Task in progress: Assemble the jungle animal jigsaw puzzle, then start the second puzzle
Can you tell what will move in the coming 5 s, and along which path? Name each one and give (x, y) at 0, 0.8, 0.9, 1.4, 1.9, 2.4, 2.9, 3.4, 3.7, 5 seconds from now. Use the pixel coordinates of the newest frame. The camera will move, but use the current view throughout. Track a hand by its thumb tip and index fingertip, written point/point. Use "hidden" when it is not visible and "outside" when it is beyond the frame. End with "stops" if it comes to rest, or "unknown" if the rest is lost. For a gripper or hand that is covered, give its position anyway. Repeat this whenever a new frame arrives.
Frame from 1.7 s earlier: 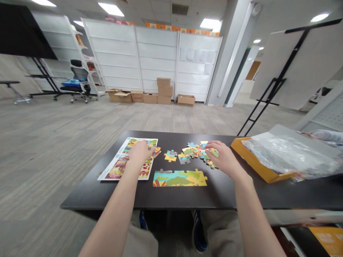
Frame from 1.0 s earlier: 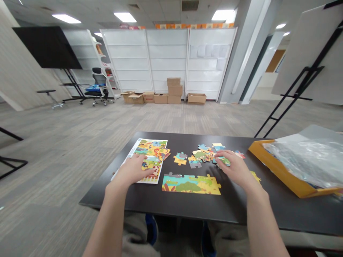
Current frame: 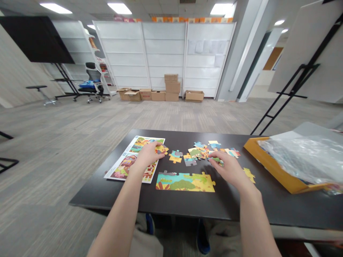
orange and yellow puzzle piece: (161, 148) (158, 145) (149, 145) (126, 157) (123, 173) (119, 177) stops
cream and green puzzle piece: (195, 152) (195, 152) (195, 152) (195, 152) (195, 152) (194, 152) (196, 149) (187, 145) stops
left hand: (163, 154)/(161, 146) (161, 149)/(158, 144) (153, 148)/(149, 143) (132, 158)/(125, 154) (126, 178)/(126, 167) (180, 175)/(179, 167) (198, 176)/(192, 168) stops
right hand: (211, 159)/(209, 159) (210, 160)/(208, 160) (211, 160)/(209, 160) (211, 161)/(209, 161) (210, 160)/(208, 160) (198, 159)/(195, 149) (200, 152)/(200, 149) (190, 147)/(191, 145) (191, 151)/(190, 144) (188, 136)/(187, 134)

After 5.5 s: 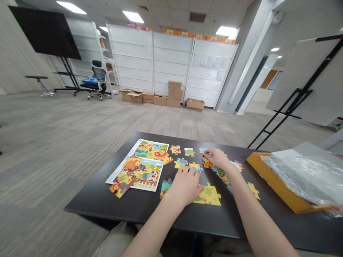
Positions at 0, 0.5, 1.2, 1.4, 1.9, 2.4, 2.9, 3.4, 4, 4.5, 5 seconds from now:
teal and green puzzle piece: hidden hidden (218, 161) (222, 155) (241, 155) (237, 151) stops
bright green puzzle piece: hidden hidden hidden (227, 169) (227, 169) (227, 169) (227, 169) (227, 168) (229, 167) (254, 170) (256, 168)
left hand: (204, 187)/(198, 178) (203, 186)/(198, 178) (202, 186)/(198, 176) (202, 186)/(198, 177) (202, 186)/(198, 177) (202, 186)/(198, 178) (203, 185)/(198, 178) (202, 186)/(198, 177) (206, 188)/(203, 177) (206, 189)/(202, 181) (205, 191)/(202, 185)
right hand: (205, 154)/(204, 154) (219, 154)/(217, 154) (219, 169)/(217, 163) (223, 158)/(221, 156) (245, 155)/(240, 152) (238, 154)/(243, 147) (235, 155)/(238, 150) (227, 168)/(231, 168) (226, 174)/(230, 168) (257, 173)/(256, 170) (260, 169)/(259, 167)

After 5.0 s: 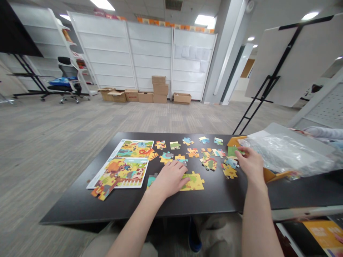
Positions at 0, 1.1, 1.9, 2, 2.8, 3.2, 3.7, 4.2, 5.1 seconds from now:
bright green puzzle piece: (233, 151) (248, 174) stops
green, yellow and red puzzle piece: (210, 163) (211, 164) (225, 165) hidden hidden hidden hidden hidden hidden
red and orange lion puzzle piece: hidden hidden (209, 166) (211, 165) (231, 163) (234, 163) (234, 163) (231, 161) (215, 165)
left hand: (189, 179)/(186, 174) (194, 182)/(190, 176) (195, 182)/(191, 177) (196, 182)/(191, 177) (196, 184)/(192, 177) (196, 195)/(193, 176) (194, 196)/(190, 182) (196, 192)/(191, 183) (196, 191)/(191, 182)
right hand: (237, 152)/(237, 150) (207, 169)/(207, 164) (216, 165)/(217, 159) (210, 171)/(210, 164) (225, 164)/(226, 159) (210, 172)/(207, 166) (208, 173)/(205, 168) (226, 160)/(227, 159) (209, 169)/(210, 161)

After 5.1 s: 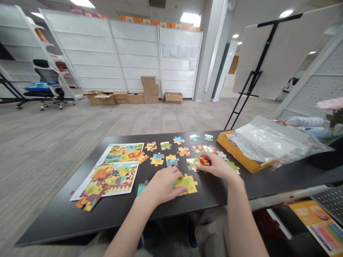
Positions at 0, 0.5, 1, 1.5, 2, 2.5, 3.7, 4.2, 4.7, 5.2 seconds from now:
red and orange lion puzzle piece: (204, 161) (211, 159) (216, 153) (213, 154) (209, 146) (216, 148) (210, 149) stops
left hand: (187, 189)/(182, 181) (187, 190)/(182, 181) (197, 183)/(192, 171) (199, 181)/(195, 170) (197, 182)/(193, 170) (197, 181)/(192, 170) (184, 179)/(179, 167) (171, 177)/(169, 170) (175, 192)/(171, 180) (175, 198)/(172, 181)
right hand: (200, 166)/(200, 158) (208, 165)/(206, 157) (209, 157)/(210, 152) (208, 156)/(209, 152) (206, 149)/(206, 147) (213, 151)/(212, 147) (202, 148)/(202, 147) (187, 158)/(186, 159) (187, 159)/(187, 161) (213, 155)/(210, 155)

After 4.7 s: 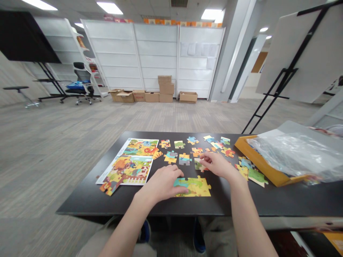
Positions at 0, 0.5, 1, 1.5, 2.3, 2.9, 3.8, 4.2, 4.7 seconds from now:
bright green puzzle piece: (257, 176) (257, 177) (257, 177) (253, 172) (249, 162) (246, 163) stops
green, yellow and red puzzle piece: (225, 166) (225, 166) (225, 166) (225, 166) (225, 166) (223, 168) (223, 174) (223, 171) (222, 170)
right hand: (201, 161)/(200, 163) (231, 160)/(226, 160) (251, 171)/(247, 167) (249, 174)/(249, 167) (241, 162)/(243, 160) (224, 176)/(220, 163) (224, 175)/(221, 165) (224, 175)/(219, 165) (221, 177)/(217, 165)

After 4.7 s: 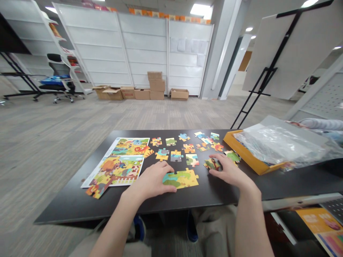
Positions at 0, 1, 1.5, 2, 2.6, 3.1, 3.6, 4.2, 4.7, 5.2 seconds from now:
green, yellow and red puzzle piece: (212, 164) (210, 172) (211, 174) (211, 174) (211, 174) (211, 174) hidden hidden hidden hidden
teal, gray and yellow puzzle piece: (162, 154) (162, 154) (162, 154) (162, 154) (162, 154) (162, 154) (162, 154) (163, 155) (163, 163) (162, 163)
left hand: (176, 190)/(174, 175) (175, 193)/(174, 177) (174, 194)/(173, 178) (174, 195)/(173, 178) (175, 196)/(174, 177) (175, 196)/(173, 177) (174, 196)/(173, 177) (165, 166)/(164, 167) (165, 168)/(161, 163) (153, 160)/(152, 153)
right hand: (211, 171)/(208, 159) (214, 174)/(208, 165) (234, 160)/(235, 157) (229, 168)/(229, 162) (227, 166)/(229, 162) (202, 167)/(203, 163) (208, 165)/(206, 162) (196, 162)/(193, 162) stops

